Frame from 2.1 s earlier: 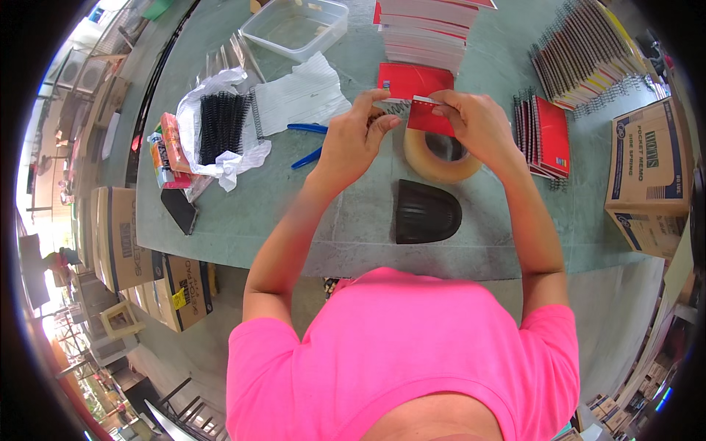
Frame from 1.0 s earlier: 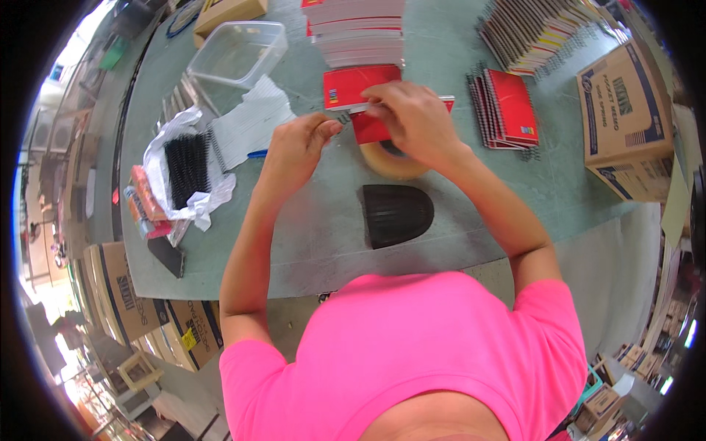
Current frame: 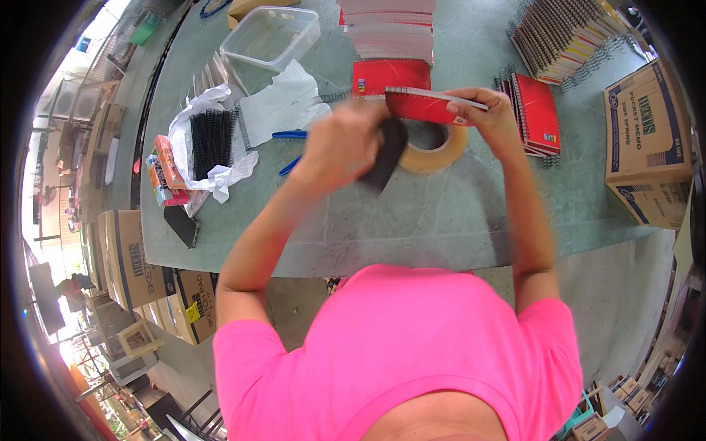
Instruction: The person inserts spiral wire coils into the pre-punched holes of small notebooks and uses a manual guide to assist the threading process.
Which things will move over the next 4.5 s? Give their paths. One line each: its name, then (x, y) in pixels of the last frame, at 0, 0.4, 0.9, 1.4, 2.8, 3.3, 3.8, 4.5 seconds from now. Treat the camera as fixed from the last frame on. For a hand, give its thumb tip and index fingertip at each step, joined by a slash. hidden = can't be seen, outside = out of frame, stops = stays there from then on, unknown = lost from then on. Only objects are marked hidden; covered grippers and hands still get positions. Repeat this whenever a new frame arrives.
small red notebook: (435, 107) (437, 113) (450, 109) (465, 119) (458, 123) (420, 110) (416, 113) (563, 84)
black spiral wire coil: (351, 97) hidden hidden hidden (458, 113) (415, 101) (407, 106) (589, 93)
black rounded threading guide: (384, 152) (402, 119) (426, 135) (446, 103) (425, 209) stops
left hand: (375, 136)/(379, 113) (381, 106)/(394, 78) (411, 104)/(426, 82) (435, 82)/(455, 61) (463, 114)/(463, 96) (478, 132)/(483, 122) (477, 135)/(485, 125) (563, 152)/(565, 119)
right hand: (446, 108)/(444, 98) (444, 116)/(441, 109) (448, 115)/(446, 102) (452, 122)/(446, 107) (472, 129)/(472, 116) (469, 133)/(468, 122) (467, 137)/(470, 127) (563, 88)/(559, 74)

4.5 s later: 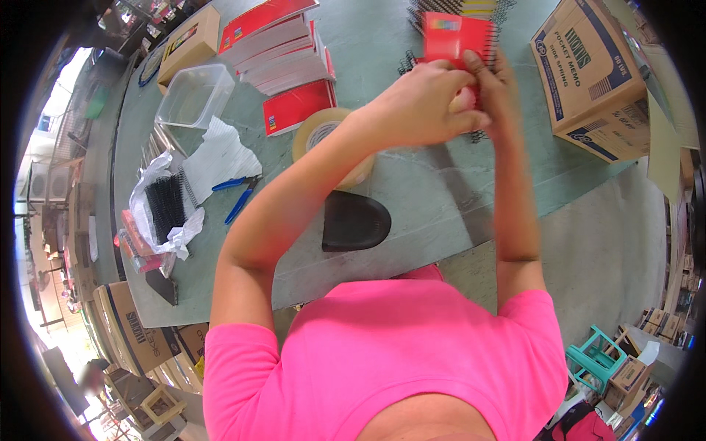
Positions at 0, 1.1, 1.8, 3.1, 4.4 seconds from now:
small red notebook: (456, 50) (446, 97) (443, 88) stops
small red notebook: hidden hidden (198, 129) (295, 138) (281, 133)
left hand: (476, 120)/(471, 85) (405, 62)/(395, 71) (292, 413)/(333, 417) (267, 146)/(264, 129) (206, 177)/(206, 188)
right hand: (462, 54)/(461, 41) (452, 77)/(448, 71) (399, 28)/(403, 15) (337, 137)/(341, 128) (311, 125)/(314, 119)

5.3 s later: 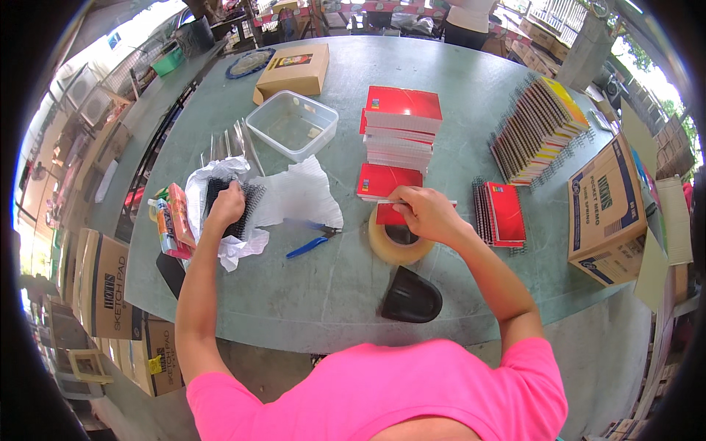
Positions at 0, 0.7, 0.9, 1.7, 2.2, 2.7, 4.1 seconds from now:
small red notebook: (408, 214) (390, 213) (391, 207) (394, 209) (406, 215) (411, 219) (407, 220)
black spiral wire coil: hidden (262, 201) (323, 196) (362, 199) (363, 201) (352, 219) (360, 215)
left hand: (242, 194)/(237, 193) (268, 209)/(264, 220) (325, 204)/(326, 205) (369, 195)/(363, 191) (364, 206)/(362, 197) (473, 288)/(478, 298) (369, 220)/(366, 205)
right hand: (397, 206)/(392, 199) (398, 202)/(395, 194) (393, 199)/(389, 190) (398, 206)/(385, 197) (380, 206)/(378, 198) (381, 209)/(378, 201) (393, 216)/(383, 204)

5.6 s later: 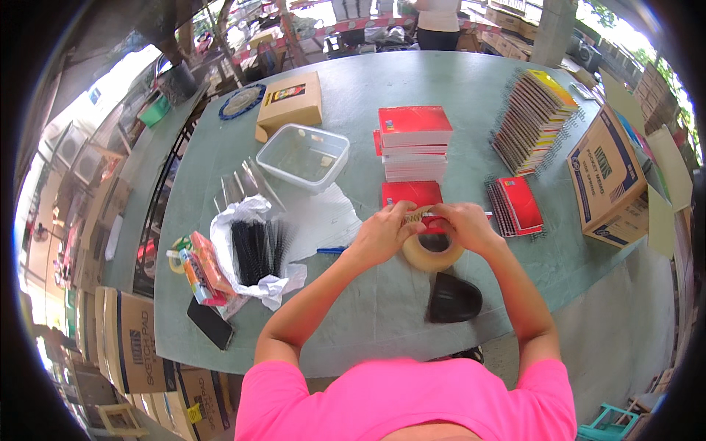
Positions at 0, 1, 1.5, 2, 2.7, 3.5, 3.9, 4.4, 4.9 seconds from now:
black rounded threading guide: (453, 299) (430, 249) (418, 250) (399, 224) (420, 249) (430, 226) (444, 314) stops
small red notebook: (438, 223) (443, 217) (437, 228) (436, 223) (435, 231) (441, 230) (425, 232) (427, 227) (456, 229)
black spiral wire coil: (413, 218) (353, 221) (378, 219) (402, 217) (408, 225) (399, 228) (394, 230) (397, 221) (384, 226)
left hand: (415, 225)/(404, 217) (402, 247)/(396, 221) (391, 224)/(391, 204) (393, 230)/(399, 209) (410, 242)/(415, 224) (420, 221)/(424, 204) (449, 289)/(451, 281) (601, 361)/(617, 355) (456, 245)/(455, 225)

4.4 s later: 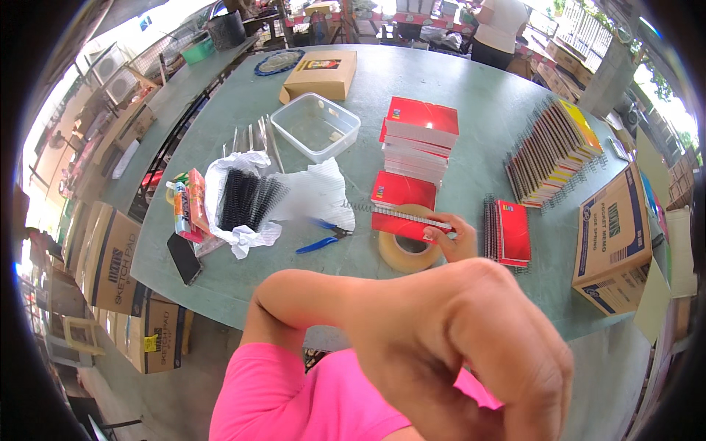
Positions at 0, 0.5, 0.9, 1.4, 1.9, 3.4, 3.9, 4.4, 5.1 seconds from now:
small red notebook: (410, 225) (439, 235) (416, 232) (419, 232) (420, 234) (393, 231) (516, 233) (511, 230) (509, 232)
black spiral wire coil: (382, 211) (366, 211) (405, 225) (384, 220) (386, 219) (381, 218) hidden hidden hidden
small red notebook: (404, 190) (404, 190) (404, 190) (404, 190) (404, 190) (404, 190) (404, 190) (404, 190) (397, 176)
left hand: (500, 434)/(530, 436) (428, 249)/(433, 229) (407, 234)/(407, 214) (412, 229)/(415, 211) (412, 232)/(412, 217) (434, 248)/(439, 238) (422, 227)/(421, 204) (365, 207)/(372, 196) (366, 193)/(370, 186)
right hand: (426, 231)/(428, 219) (428, 234)/(427, 221) (424, 231)/(420, 220) (426, 230)/(419, 222) (425, 230)/(421, 214) (432, 244)/(433, 229) (505, 249)/(512, 225) (490, 251)/(504, 231) (490, 219)/(502, 199)

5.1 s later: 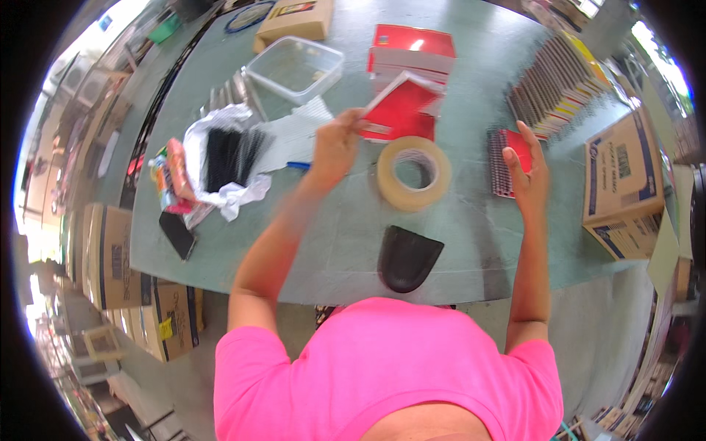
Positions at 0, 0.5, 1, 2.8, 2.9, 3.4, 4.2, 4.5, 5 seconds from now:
black rounded threading guide: (408, 258) (408, 258) (408, 258) (408, 258) (408, 258) (413, 263) (396, 160) (405, 177) (427, 162)
small red notebook: (399, 105) (415, 148) (415, 160) (426, 155) (427, 157) (420, 156) (431, 161) (434, 160) (447, 161)
black spiral wire coil: hidden hidden (255, 127) (370, 141) (355, 145) (353, 137) (345, 148) stops
left hand: (366, 127)/(369, 119) (285, 136)/(283, 135) (261, 136)/(250, 130) (378, 144)/(369, 137) (379, 144)/(368, 137) (415, 249)/(411, 218) (384, 166)/(387, 131) (391, 166)/(394, 133) (407, 152)/(419, 120)
right hand: (506, 152)/(517, 131) (429, 152)/(425, 139) (420, 161)/(415, 155) (400, 144)/(403, 137) (398, 148)/(401, 141) (419, 152)/(420, 142) (438, 160)/(432, 151) (441, 158)/(435, 150) (439, 165)/(435, 155)

